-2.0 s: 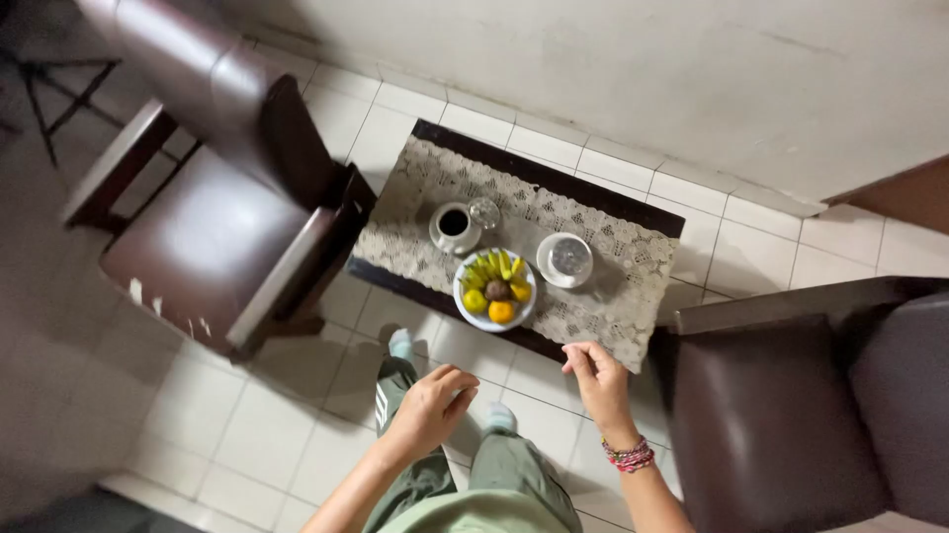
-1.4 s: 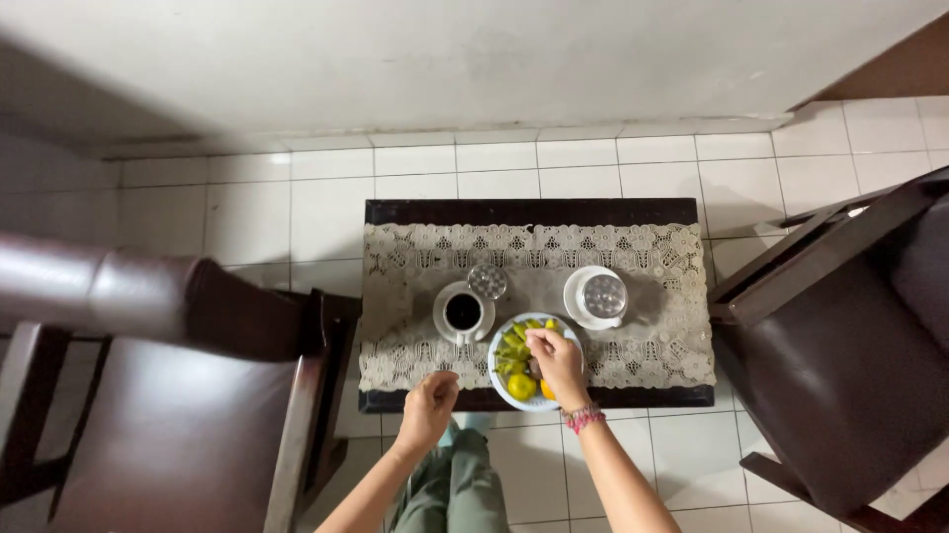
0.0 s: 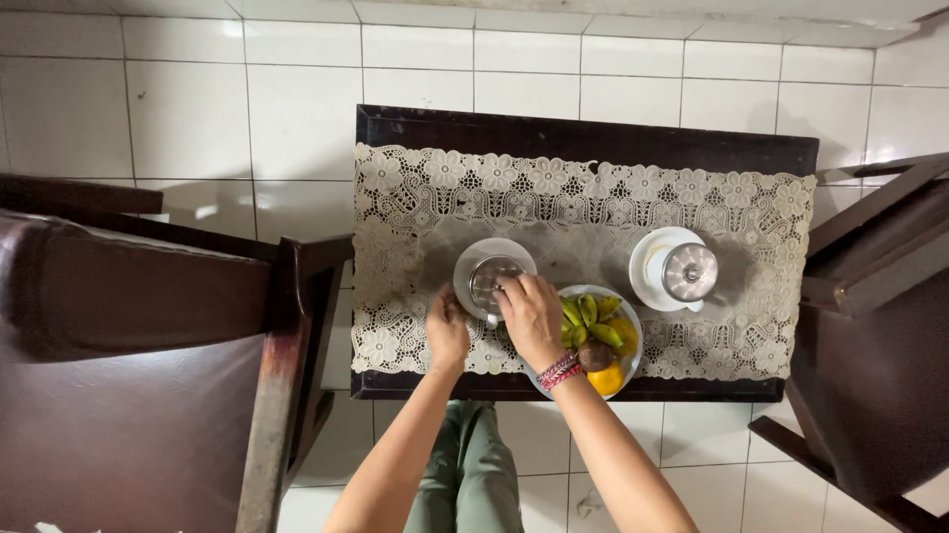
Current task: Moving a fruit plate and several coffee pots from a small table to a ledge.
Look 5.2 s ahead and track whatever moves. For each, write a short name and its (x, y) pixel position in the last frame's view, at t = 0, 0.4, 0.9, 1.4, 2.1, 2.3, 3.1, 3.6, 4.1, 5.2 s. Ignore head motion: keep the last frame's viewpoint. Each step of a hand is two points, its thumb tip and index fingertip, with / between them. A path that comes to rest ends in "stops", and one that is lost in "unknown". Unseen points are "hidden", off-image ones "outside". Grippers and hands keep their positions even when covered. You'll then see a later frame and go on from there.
white coffee cup on saucer: (492, 281) (498, 282) (509, 285) (624, 424) outside outside outside outside outside outside
round patterned metal lid: (495, 283) (501, 286) (512, 290) (643, 438) outside outside outside outside outside outside
left hand: (452, 303)/(453, 286) (465, 291)/(458, 272) (469, 300)/(462, 276) (554, 445)/(530, 385) outside outside outside outside outside outside
right hand: (498, 292)/(501, 279) (537, 266)/(531, 251) (545, 265)/(543, 253) (703, 396)/(699, 366) outside outside outside outside outside outside

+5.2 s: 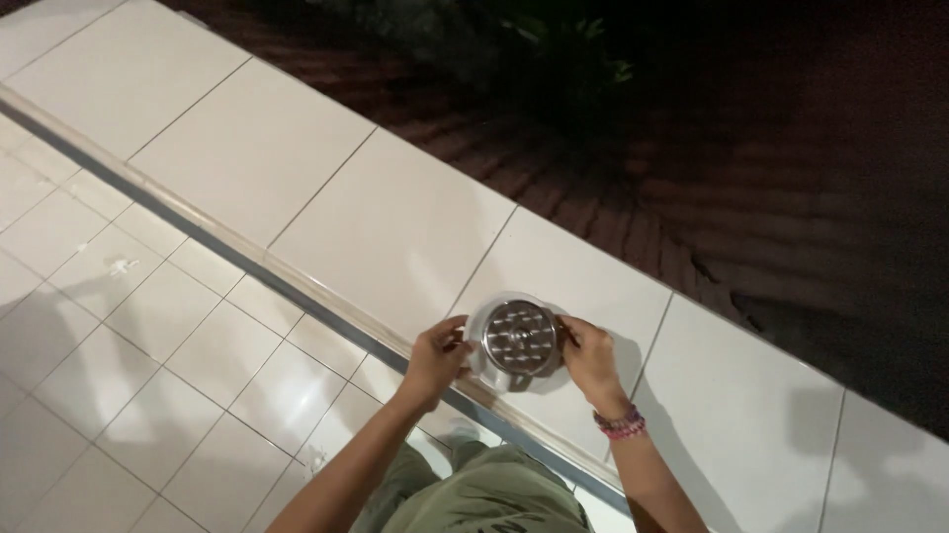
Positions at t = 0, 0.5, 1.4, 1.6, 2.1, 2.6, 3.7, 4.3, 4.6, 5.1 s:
white coffee cup on saucer: (516, 343) (433, 258) (419, 248) stops
round patterned metal lid: (520, 336) (438, 253) (415, 234) stops
left hand: (473, 344)/(473, 321) (394, 249)/(403, 237) (331, 264)/(326, 239) (346, 339)/(326, 312) (351, 514)/(329, 499) outside outside outside outside outside
right hand: (565, 335)/(555, 314) (480, 261)/(479, 247) (486, 264)/(489, 251) (485, 298)/(481, 280) (418, 357)/(406, 347) outside outside outside outside outside

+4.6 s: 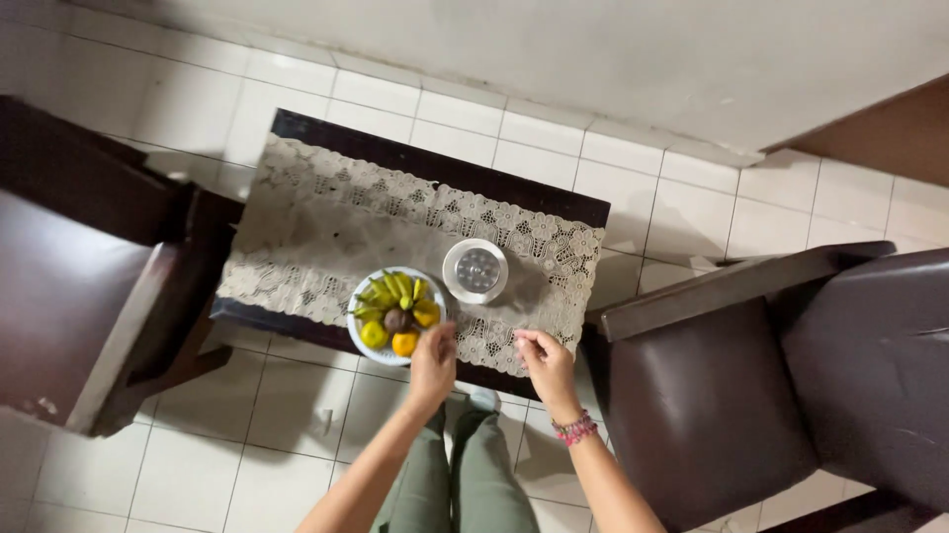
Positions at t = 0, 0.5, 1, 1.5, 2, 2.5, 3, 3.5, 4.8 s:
white cup with metal lid on saucer: (476, 271) (479, 267) (478, 269) (493, 274) (622, 390) outside outside outside outside
left hand: (454, 343)/(452, 327) (448, 255)/(449, 237) (450, 258)/(452, 239) (452, 263)/(465, 239) (587, 369)/(607, 325) outside outside outside outside
right hand: (521, 341)/(516, 334) (510, 271)/(515, 260) (509, 278)/(507, 261) (522, 278)/(523, 264) (676, 417)/(677, 392) outside outside outside outside

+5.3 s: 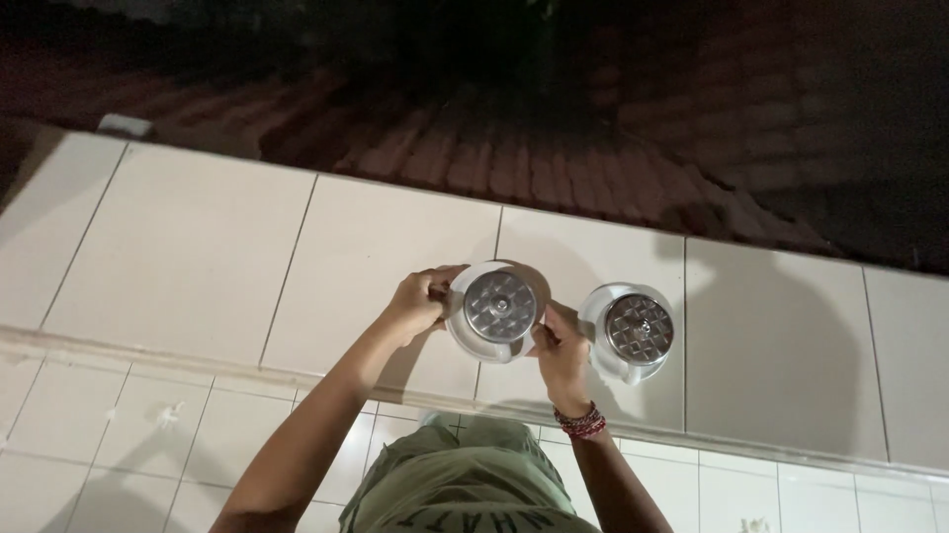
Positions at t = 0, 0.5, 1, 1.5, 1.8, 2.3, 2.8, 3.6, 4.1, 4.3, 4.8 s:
left hand: (448, 307)/(468, 272) (465, 280)/(484, 255) (427, 313)/(428, 279) (441, 471)/(434, 459) outside outside outside outside outside outside outside
right hand: (535, 330)/(538, 302) (540, 324)/(551, 292) (562, 350)/(564, 329) (531, 421)/(520, 410) (547, 523)/(535, 519) outside outside outside outside outside outside

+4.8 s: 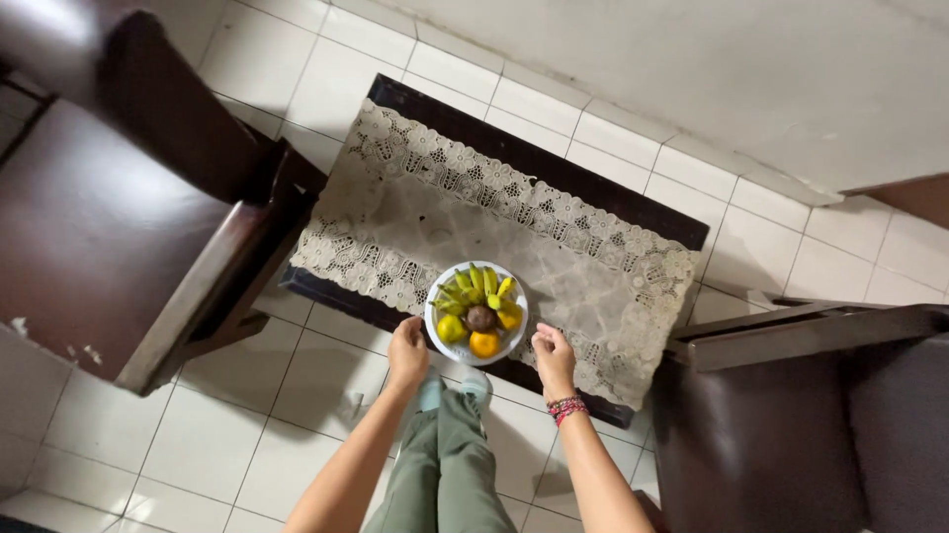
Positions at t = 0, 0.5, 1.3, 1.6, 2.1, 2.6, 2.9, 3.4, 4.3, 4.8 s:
white plate of bananas and oranges: (476, 312) (478, 308) (539, 399) outside outside outside outside outside outside outside
left hand: (418, 332)/(418, 319) (430, 305)/(429, 300) (462, 384)/(465, 370) outside outside outside outside outside outside outside
right hand: (535, 336)/(538, 325) (524, 304)/(523, 302) (632, 414)/(624, 414) outside outside outside outside outside outside outside

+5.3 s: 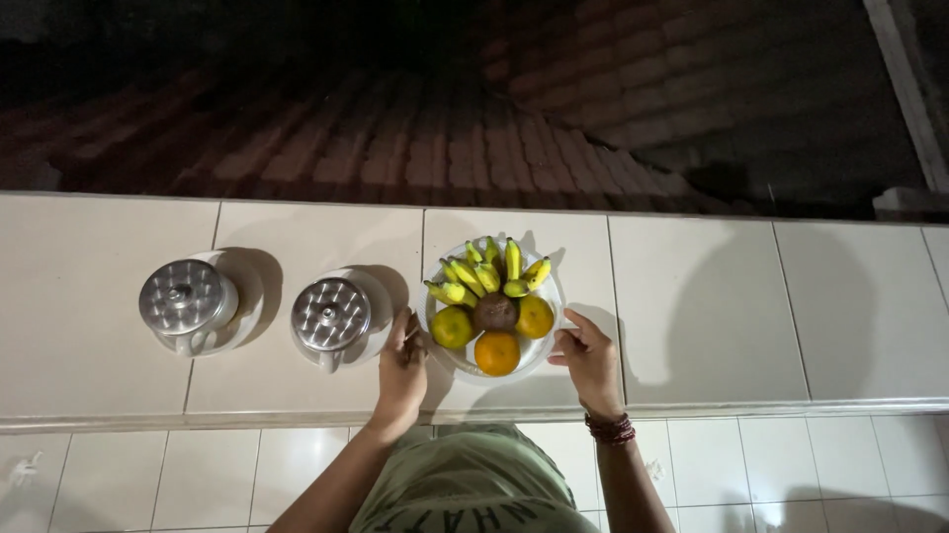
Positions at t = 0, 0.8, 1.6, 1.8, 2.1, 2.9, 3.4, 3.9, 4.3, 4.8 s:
left hand: (419, 338)/(406, 307) (198, 511)/(206, 476) outside outside outside outside outside outside outside outside
right hand: (560, 334)/(563, 312) (470, 262)/(467, 248) outside outside outside outside outside outside outside outside

